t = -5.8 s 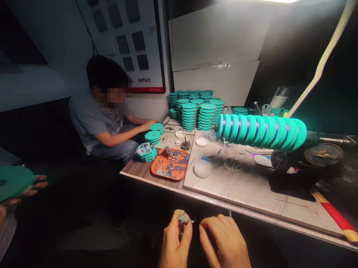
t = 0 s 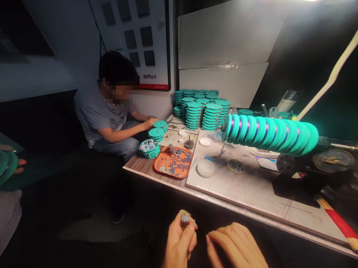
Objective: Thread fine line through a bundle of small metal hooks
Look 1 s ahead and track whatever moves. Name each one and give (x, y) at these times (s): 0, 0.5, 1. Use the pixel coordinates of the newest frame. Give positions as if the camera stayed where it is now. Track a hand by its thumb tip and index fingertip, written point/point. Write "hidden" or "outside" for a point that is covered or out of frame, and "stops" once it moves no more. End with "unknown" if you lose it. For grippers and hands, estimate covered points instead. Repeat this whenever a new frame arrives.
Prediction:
bundle of small metal hooks: (185, 220) (189, 229) (175, 213)
fine line: hidden (198, 223) (196, 240)
left hand: (195, 218)/(196, 230) (199, 224)/(200, 232) (185, 212)/(188, 230)
right hand: (213, 232)/(210, 242) (209, 230)/(206, 239) (203, 237)/(209, 254)

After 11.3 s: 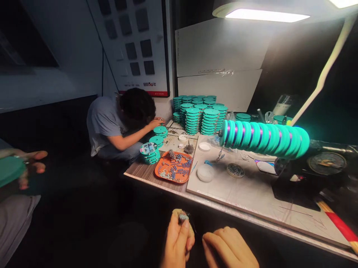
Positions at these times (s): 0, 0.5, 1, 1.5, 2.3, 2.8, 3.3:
left hand: (188, 216)/(190, 225) (191, 217)/(190, 229) (193, 223)/(192, 232) (187, 218)/(192, 230) (186, 213)/(186, 224) (189, 218)/(190, 228) (191, 221)/(191, 230)

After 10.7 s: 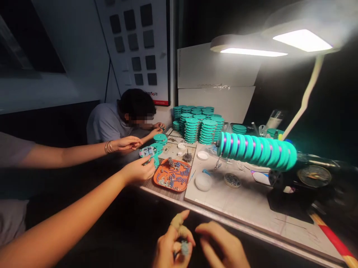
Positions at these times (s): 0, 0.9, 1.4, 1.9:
right hand: (207, 239)/(201, 243) (200, 233)/(197, 245) (202, 230)/(197, 238) (199, 226)/(197, 236)

